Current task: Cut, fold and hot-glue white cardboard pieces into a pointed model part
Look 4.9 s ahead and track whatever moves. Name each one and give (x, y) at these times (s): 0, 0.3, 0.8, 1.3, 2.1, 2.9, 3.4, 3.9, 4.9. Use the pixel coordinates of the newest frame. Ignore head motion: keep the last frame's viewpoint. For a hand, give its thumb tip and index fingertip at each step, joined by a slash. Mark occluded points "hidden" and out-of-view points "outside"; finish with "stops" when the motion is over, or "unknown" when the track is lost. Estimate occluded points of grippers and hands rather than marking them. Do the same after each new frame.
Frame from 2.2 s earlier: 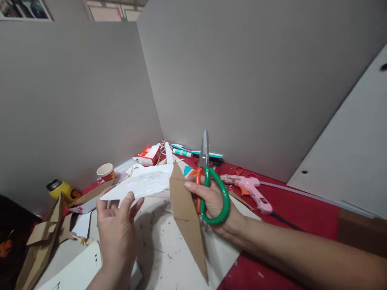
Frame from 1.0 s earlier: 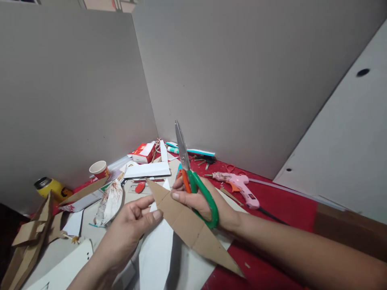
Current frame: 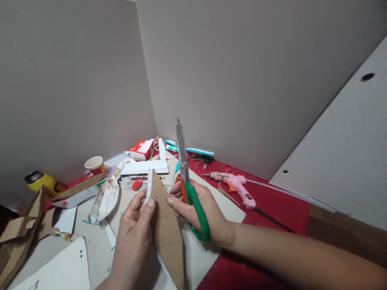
green and orange scissors: (186, 179) (184, 182) (182, 182) (196, 170) (196, 161) (196, 158) (212, 164) (207, 168) (198, 215)
pointed brown cardboard template with printed back: (167, 230) (166, 231) (166, 231) (167, 233) (174, 237) (149, 209) (126, 212) (88, 210) (82, 205)
pointed white cardboard piece with teal back: (151, 217) (148, 203) (149, 201) (152, 203) (166, 203) (136, 203) (114, 203) (78, 192) (74, 184)
left hand: (153, 198)/(149, 188) (160, 199)/(156, 186) (159, 201)/(156, 186) (165, 202)/(163, 188) (176, 211)/(175, 197) (147, 206)/(134, 182) (163, 199)/(159, 199) (144, 192)/(142, 203) (141, 200)/(134, 217)
right hand: (165, 202)/(173, 195) (165, 205)/(171, 198) (162, 209)/(171, 198) (169, 194)/(177, 185) (173, 189)/(178, 184) (177, 178)/(182, 178) (181, 182)/(184, 185) (186, 188)/(193, 190) (201, 244)/(202, 215)

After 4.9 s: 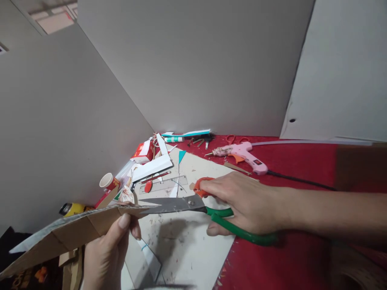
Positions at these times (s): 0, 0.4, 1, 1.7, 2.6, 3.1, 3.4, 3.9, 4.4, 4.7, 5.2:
green and orange scissors: (200, 205) (200, 205) (202, 206) (204, 210) (203, 207) (204, 209) (203, 210) (206, 199) (198, 202) (196, 206) (183, 171)
pointed brown cardboard template with printed back: (79, 234) (79, 238) (77, 242) (79, 242) (79, 243) (84, 242) (86, 241) (86, 239) (97, 229) (101, 226) (106, 223)
pointed white cardboard piece with teal back: (67, 221) (68, 226) (67, 230) (67, 232) (67, 233) (70, 233) (73, 233) (72, 226) (82, 216) (88, 209) (92, 207)
left hand: (131, 212)/(130, 228) (130, 214)/(127, 210) (129, 215)/(125, 210) (133, 219)/(126, 210) (135, 221)/(130, 209) (140, 222)/(134, 209) (139, 223)/(134, 209) (138, 215)/(137, 217) (139, 217)/(140, 222) (140, 216)/(136, 210) (146, 213)/(145, 222)
right hand: (205, 232)/(205, 202) (207, 232)/(206, 202) (210, 233)/(211, 205) (209, 235)/(213, 209) (210, 233)/(210, 204) (208, 233)/(212, 208) (210, 235)/(210, 208) (210, 228)/(218, 205) (201, 226)/(204, 202) (199, 228)/(204, 209) (176, 212)/(183, 205)

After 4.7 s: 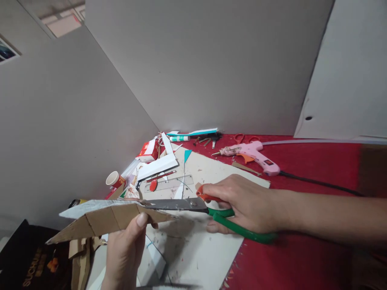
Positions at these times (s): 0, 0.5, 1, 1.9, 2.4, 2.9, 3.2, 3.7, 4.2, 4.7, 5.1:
green and orange scissors: (203, 205) (190, 169) (187, 173) (197, 187) (196, 184) (192, 191) (186, 208) (185, 213) stops
pointed brown cardboard template with printed back: (109, 221) (113, 219) (123, 212) (125, 207) (126, 209) (96, 222) (102, 223) (97, 226) (92, 231) (91, 235) (92, 234)
pointed white cardboard piece with teal back: (97, 205) (100, 202) (111, 199) (117, 192) (115, 196) (81, 208) (81, 208) (73, 215) (71, 222) (71, 228) (72, 228)
left hand: (146, 212)/(142, 207) (152, 211)/(151, 220) (161, 207)/(156, 211) (152, 200)/(148, 199) (154, 202)/(151, 203) (133, 205)/(132, 209) (131, 214)/(130, 218) (128, 215)/(125, 210) (128, 217)/(118, 209) (131, 216)/(124, 212) (130, 215)/(123, 211)
right hand: (205, 227)/(211, 209) (183, 210)/(190, 204) (178, 213)/(185, 218) (187, 226)/(189, 207) (186, 215)/(190, 208) (188, 216)/(192, 204) (188, 239)/(196, 215) (189, 248)/(197, 221) (189, 238)/(194, 214) (187, 233)/(196, 212) (187, 236)/(197, 213)

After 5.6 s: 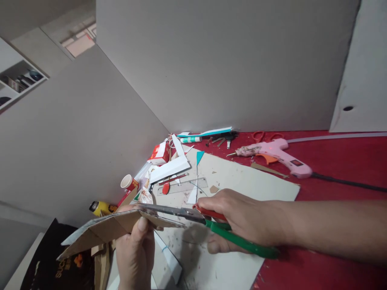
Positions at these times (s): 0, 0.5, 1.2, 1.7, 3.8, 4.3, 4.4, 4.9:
green and orange scissors: (201, 217) (200, 215) (201, 217) (200, 217) (204, 184) (205, 188) (206, 188) (207, 192)
pointed brown cardboard template with printed back: (115, 228) (110, 230) (105, 240) (109, 236) (195, 228) (187, 232) (186, 230) (195, 229)
pointed white cardboard piece with teal back: (98, 221) (94, 222) (88, 235) (93, 232) (188, 240) (181, 243) (179, 242) hidden
left hand: (142, 215)/(135, 205) (142, 214)/(136, 210) (142, 220)/(135, 216) (144, 218)/(138, 213) (183, 218)/(189, 215) (180, 220)/(189, 216) (180, 217)/(187, 222) (181, 215)/(190, 210)
right hand: (205, 254)/(215, 225) (204, 247)/(213, 218) (203, 245)/(212, 218) (203, 243)/(212, 222) (197, 218)/(194, 213) unknown

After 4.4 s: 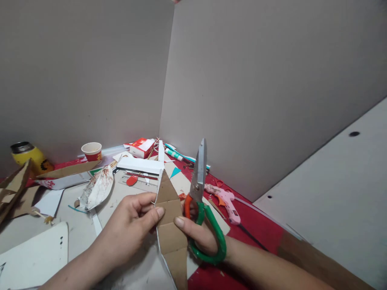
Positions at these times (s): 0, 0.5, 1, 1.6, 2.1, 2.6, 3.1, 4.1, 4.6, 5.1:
green and orange scissors: (194, 197) (192, 200) (183, 211) (209, 203) (215, 185) (213, 184) (203, 181) (212, 172) (215, 176) (222, 171)
pointed brown cardboard template with printed back: (171, 226) (180, 225) (179, 228) (159, 207) (181, 231) (190, 247) (204, 251) (193, 216) (196, 214) (198, 206)
pointed white cardboard piece with teal back: (158, 235) hidden hidden (141, 202) (156, 220) (161, 226) (170, 225) (144, 186) (134, 172) (135, 190)
left hand: (170, 211)/(175, 219) (172, 210)/(176, 209) (160, 211)/(157, 216) (146, 211)/(155, 204) (154, 257)/(176, 256) (162, 264)/(172, 265) (165, 264)/(172, 259) unknown

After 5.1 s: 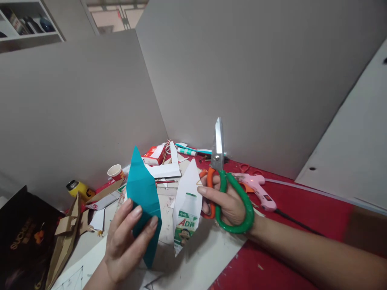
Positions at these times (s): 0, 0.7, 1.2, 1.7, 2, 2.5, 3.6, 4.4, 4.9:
green and orange scissors: (218, 165) (199, 170) (201, 172) (200, 194) (191, 227) (200, 179) (182, 193) stops
pointed brown cardboard template with printed back: (187, 206) (189, 220) (187, 212) (181, 191) (172, 210) (172, 210) (161, 217) outside outside
pointed white cardboard piece with teal back: (144, 201) (135, 188) (148, 203) (148, 204) (126, 190) (122, 212) (84, 252) stops
left hand: (143, 223)/(153, 225) (136, 192)/(132, 189) (144, 189)/(143, 186) (145, 188)/(146, 185) (126, 177)/(128, 174) (124, 200)/(124, 191) (80, 234)/(79, 224) (93, 289)/outside (101, 279)/(101, 285)
right hand: (196, 187)/(201, 187) (189, 193)/(195, 200) (189, 194)/(195, 194) (195, 204)/(200, 204) (203, 222)/(202, 222) (206, 184)/(215, 182) (170, 184)/(177, 183) outside outside

